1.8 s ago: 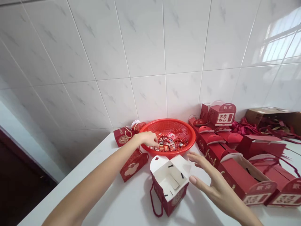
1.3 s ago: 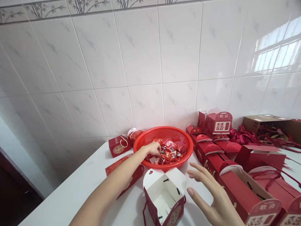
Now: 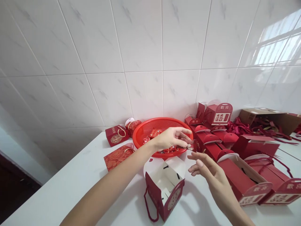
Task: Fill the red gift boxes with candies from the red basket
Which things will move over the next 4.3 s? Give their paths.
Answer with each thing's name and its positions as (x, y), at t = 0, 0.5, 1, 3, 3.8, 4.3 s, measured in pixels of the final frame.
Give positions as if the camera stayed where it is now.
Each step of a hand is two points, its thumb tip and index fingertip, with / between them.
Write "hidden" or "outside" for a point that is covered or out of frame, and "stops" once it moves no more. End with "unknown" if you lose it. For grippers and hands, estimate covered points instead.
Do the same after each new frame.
bunch of red wrapped candies: (193, 146) (204, 164) (204, 171) (203, 173) stops
left hand: (188, 147)/(193, 135) (175, 150)/(178, 148) (164, 147)/(161, 145) (149, 153)/(151, 151) (149, 154)/(153, 154) (158, 145)/(157, 146)
right hand: (196, 159)/(191, 157) (206, 159)/(203, 159) (203, 159)/(199, 163) (199, 160)/(198, 168) stops

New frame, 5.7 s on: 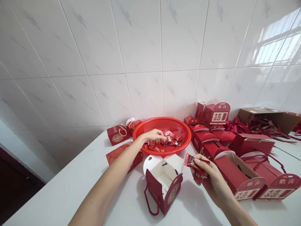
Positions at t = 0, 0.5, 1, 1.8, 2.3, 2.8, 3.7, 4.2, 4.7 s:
left hand: (164, 139)/(163, 140) (157, 153)/(158, 150) (159, 149)/(159, 145) (157, 137)/(160, 137) (175, 148)/(181, 145) (172, 144)/(167, 140) (156, 139)/(160, 138) unknown
right hand: (193, 158)/(194, 165) (192, 158)/(193, 165) (191, 159)/(192, 166) (193, 158)/(194, 165) (193, 157)/(194, 164) (195, 157)/(194, 161) (193, 158)/(191, 160) stops

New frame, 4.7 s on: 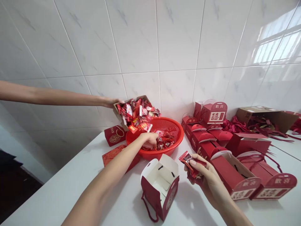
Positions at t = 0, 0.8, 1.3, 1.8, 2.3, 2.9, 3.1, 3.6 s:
bunch of red wrapped candies: (193, 167) (192, 167) (191, 167) (192, 168) (190, 167) (188, 161) (183, 156) (164, 160)
right hand: (189, 159)/(187, 162) (188, 160)/(188, 162) (187, 160)/(187, 162) (188, 160)/(187, 163) (187, 159)/(186, 160) (181, 151)/(182, 152) (171, 147)/(173, 146) (156, 161)/(157, 163)

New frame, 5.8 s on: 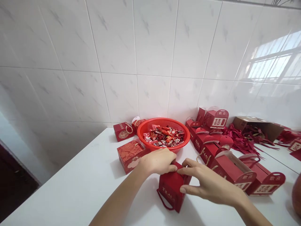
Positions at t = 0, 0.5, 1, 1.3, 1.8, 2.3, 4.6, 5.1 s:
red gift box with dark red cord handles: (173, 187) (176, 185) (177, 186) (177, 187) (181, 183) (187, 185) (256, 202) (256, 202)
left hand: (174, 169)/(169, 169) (174, 177)/(176, 163) (182, 165)/(178, 168) (184, 181)/(180, 173) (182, 182)/(180, 167) (192, 194)/(182, 165) unknown
right hand: (180, 189)/(175, 178) (180, 183)/(184, 164) (181, 180)/(185, 162) (185, 179)/(185, 159) (189, 166)/(190, 176) (211, 164)/(211, 172) outside/(267, 217) (201, 201)/(199, 195)

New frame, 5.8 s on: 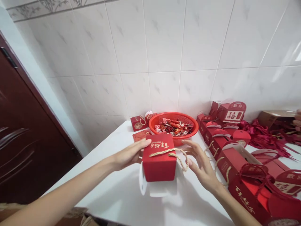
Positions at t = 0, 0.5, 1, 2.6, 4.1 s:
red gift box with gold rope handles: (159, 161) (176, 159) (172, 162) (175, 154) (175, 154)
left hand: (153, 139)/(159, 143) (165, 137)/(165, 146) (168, 153)/(172, 149) unknown
right hand: (186, 156)/(183, 142) (181, 160)/(185, 139) (185, 164)/(175, 157) (190, 152)/(188, 146) (191, 147)/(189, 147)

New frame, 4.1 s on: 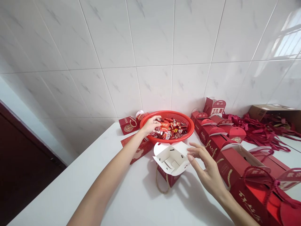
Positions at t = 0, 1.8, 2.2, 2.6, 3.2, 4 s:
left hand: (161, 125)/(162, 118) (177, 133)/(176, 129) (174, 131)/(170, 130) (171, 123)/(170, 126) (168, 126)/(170, 121) (177, 137)/(182, 138)

